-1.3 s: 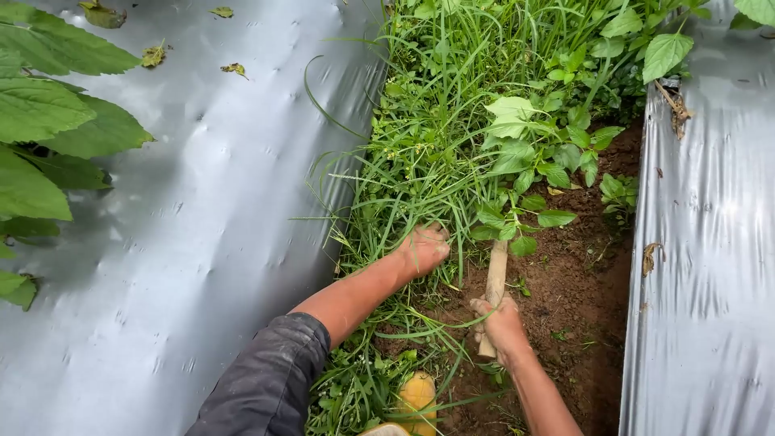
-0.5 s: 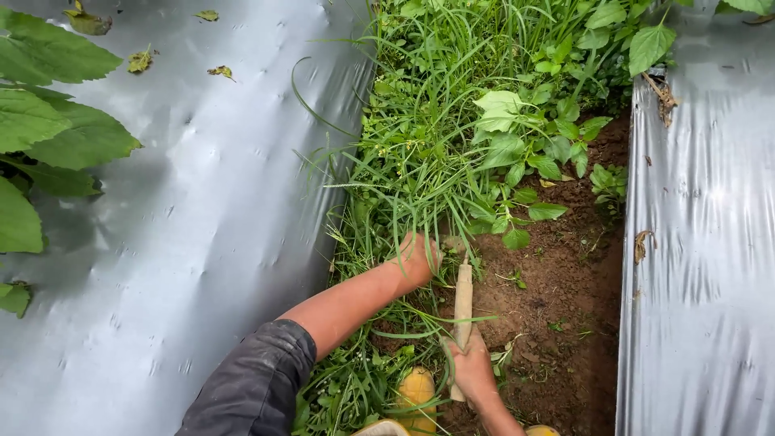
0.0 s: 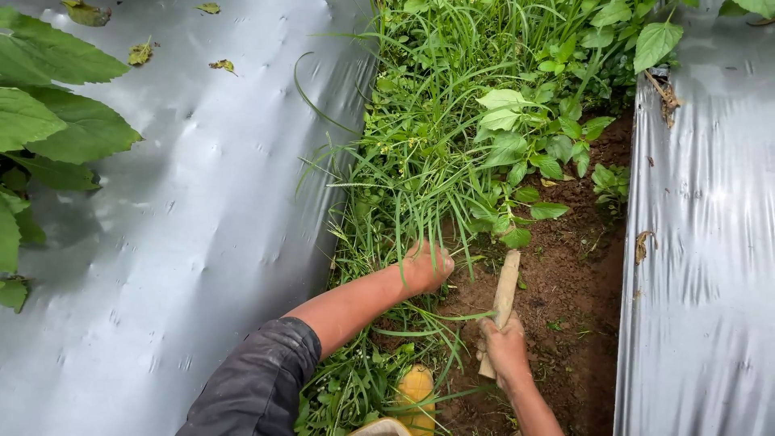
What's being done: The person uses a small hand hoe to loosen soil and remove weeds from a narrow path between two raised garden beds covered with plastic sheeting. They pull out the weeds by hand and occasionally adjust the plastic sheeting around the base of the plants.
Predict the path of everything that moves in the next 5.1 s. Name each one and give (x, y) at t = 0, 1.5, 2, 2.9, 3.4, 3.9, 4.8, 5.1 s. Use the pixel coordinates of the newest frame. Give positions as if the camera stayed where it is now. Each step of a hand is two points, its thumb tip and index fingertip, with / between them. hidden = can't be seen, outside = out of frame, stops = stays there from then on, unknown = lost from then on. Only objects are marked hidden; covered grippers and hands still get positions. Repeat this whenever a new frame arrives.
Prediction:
small hand hoe with wooden handle: (505, 291) (453, 319) (501, 295) (527, 230) (515, 225) (507, 230) (480, 211) (486, 215)
bunch of grassy green weeds: (414, 225) (394, 227) (427, 218) (422, 184) (421, 177) (410, 182) (403, 181) (402, 185)
left hand: (424, 247)/(437, 246) (407, 279)/(399, 272) (466, 257)/(472, 254) (444, 212)/(446, 215) (447, 207)/(447, 209) (434, 210)/(433, 217) (434, 213)/(423, 215) (432, 216)/(421, 216)
right hand: (483, 319)/(490, 312) (435, 352)/(438, 350) (466, 319)/(475, 315) (488, 257)/(504, 256) (488, 253)/(512, 259) (479, 264)/(504, 261) (469, 240)/(491, 235) (465, 250)/(489, 242)

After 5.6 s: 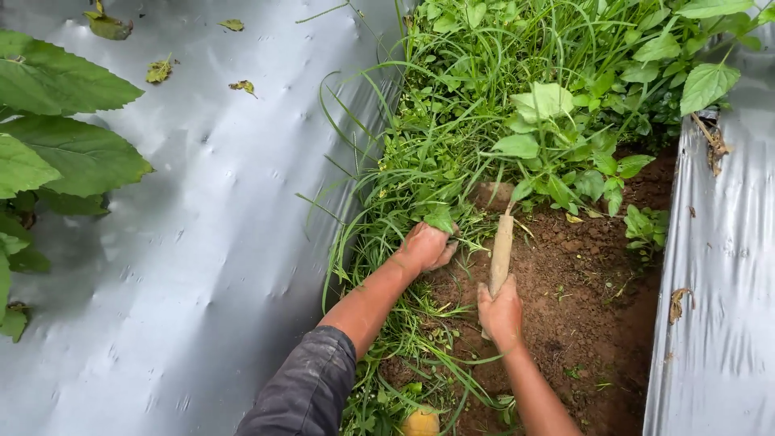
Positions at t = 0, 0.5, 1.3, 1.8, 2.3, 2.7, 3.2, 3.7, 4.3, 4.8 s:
small hand hoe with wooden handle: (501, 249) (502, 260) (489, 221) (552, 210) (485, 233) (493, 220) (468, 250) (552, 249) (501, 269) (508, 273)
bunch of grassy green weeds: (421, 211) (424, 187) (415, 212) (423, 223) (415, 223) (417, 228) (414, 206) (405, 227) (400, 241) (402, 248)
left hand: (455, 246)/(451, 234) (455, 211)/(440, 192) (442, 234)/(447, 228) (455, 250)/(450, 239) (453, 257)/(442, 245) (443, 265)/(440, 255) (446, 230)/(463, 192) (435, 245)/(443, 226) (420, 267)/(432, 261) (418, 271)/(427, 262)
right hand: (481, 285)/(507, 276) (477, 296)/(500, 289) (470, 265)/(487, 254) (500, 238)/(522, 231) (470, 273)/(480, 269) (477, 256)/(485, 251) (448, 285)/(453, 283) (506, 274)/(523, 273) (468, 294)/(481, 299) (469, 291)/(479, 297)

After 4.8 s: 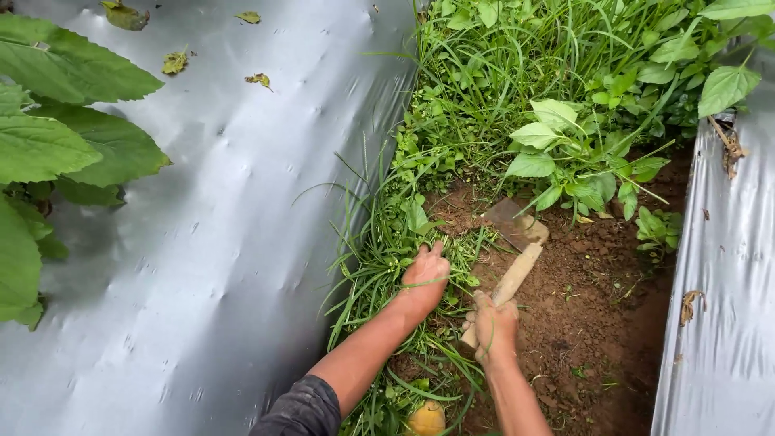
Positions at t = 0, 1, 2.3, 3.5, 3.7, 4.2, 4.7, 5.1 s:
small hand hoe with wooden handle: (515, 275) (506, 269) (492, 308) (479, 255) (530, 248) (517, 246) (467, 256) (457, 277)
bunch of grassy green weeds: (407, 248) (404, 266) (408, 276) (389, 255) (391, 259) (387, 267) (385, 269) (385, 282)
left hand: (423, 272)/(432, 263) (429, 304)/(437, 298) (438, 307)/(443, 312) (445, 257)/(437, 231) (410, 263)/(422, 244) (420, 265)/(423, 256) (418, 271)/(424, 263) (414, 302)/(422, 286)
right hand: (475, 292)/(485, 298) (477, 297)/(487, 302) (461, 341)/(471, 337) (455, 289)/(466, 289) (482, 274)/(492, 274) (474, 276)/(478, 276) (452, 290)/(455, 289) (441, 319)/(446, 315)

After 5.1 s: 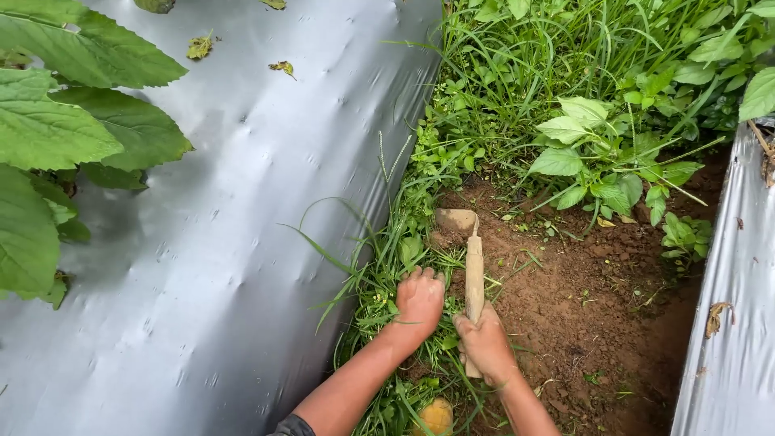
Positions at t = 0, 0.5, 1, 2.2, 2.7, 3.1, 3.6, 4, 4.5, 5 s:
small hand hoe with wooden handle: (475, 276) (462, 315) (504, 284) (459, 305) (460, 310) (483, 312) (471, 282) (486, 285) stops
bunch of grassy green weeds: (400, 276) (400, 291) (401, 288) (411, 301) (422, 303) (427, 306) (430, 314) (422, 305) (422, 317) (418, 312)
left hand: (428, 298)/(437, 283) (443, 311)/(451, 256) (446, 309)/(437, 276) (444, 255)/(462, 224) (421, 225)/(418, 215) (400, 265)/(418, 255) (416, 265)/(422, 243) (409, 241)/(402, 233) (413, 296)/(419, 262) (410, 246)/(410, 232)
right hand: (456, 317)/(462, 314) (449, 361)/(459, 342) (480, 313)/(490, 312) (443, 355)/(454, 334) (446, 360)/(461, 334) (452, 346)/(464, 343) (454, 325)/(458, 312) (461, 326)/(472, 313) (458, 331)/(475, 317) (457, 329)/(465, 323)

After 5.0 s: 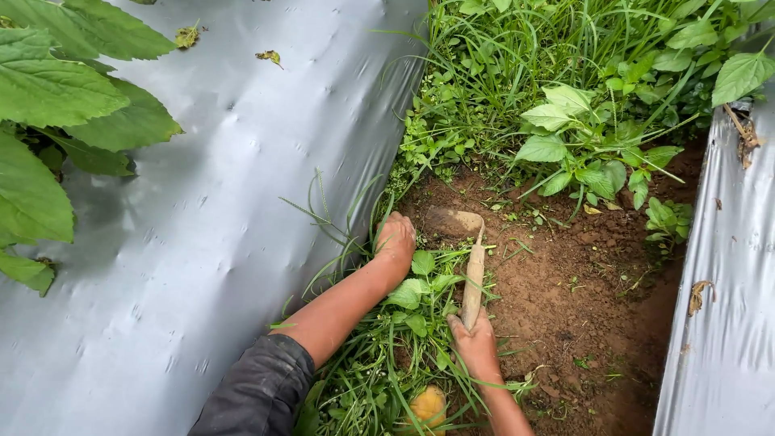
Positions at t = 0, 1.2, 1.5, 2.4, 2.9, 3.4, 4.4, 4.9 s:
small hand hoe with wooden handle: (475, 277) (480, 275) (476, 274) (492, 268) stops
left hand: (402, 240)/(402, 226) (401, 299)/(400, 286) (399, 305)/(401, 295) (405, 279)/(401, 268) (405, 286)/(400, 270) (401, 250)/(391, 234) (393, 233)/(374, 195) (384, 268)/(394, 225)
right hand: (451, 318)/(459, 312) (472, 253)/(486, 239) (446, 238)/(467, 225) (435, 252)/(407, 245) (391, 237)/(399, 218) (404, 219)/(409, 202) (390, 186)/(394, 180) (407, 229)/(415, 210)

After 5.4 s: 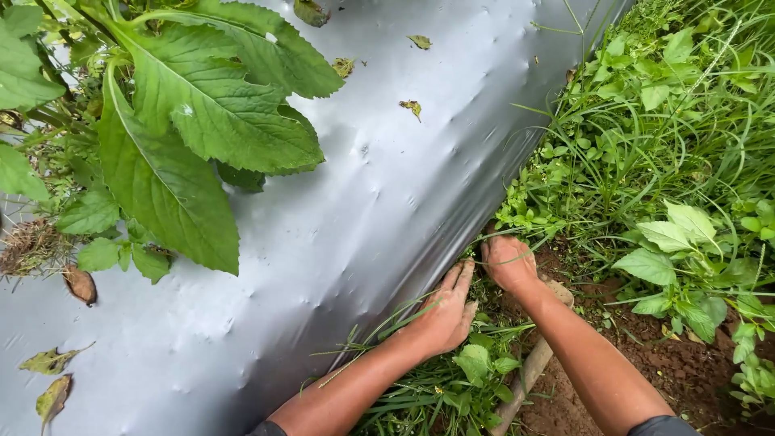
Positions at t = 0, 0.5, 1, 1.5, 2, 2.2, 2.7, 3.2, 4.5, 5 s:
left hand: (467, 305)/(469, 261) (471, 307)/(470, 272) (481, 302)/(480, 266) (487, 283)/(503, 256) (483, 272)/(490, 244) (482, 272)/(488, 244) (479, 280)/(486, 251) (480, 281)/(483, 253) (478, 293)/(474, 274) (474, 294)/(474, 277)
right hand: (490, 244)/(498, 249) (483, 248)/(498, 247) (485, 239)/(503, 213) (489, 226)/(494, 219) (500, 233)/(508, 224) (502, 214)/(510, 197) (494, 253)/(499, 246) (494, 247)/(505, 237) (476, 296)/(476, 283) (502, 235)/(509, 223)

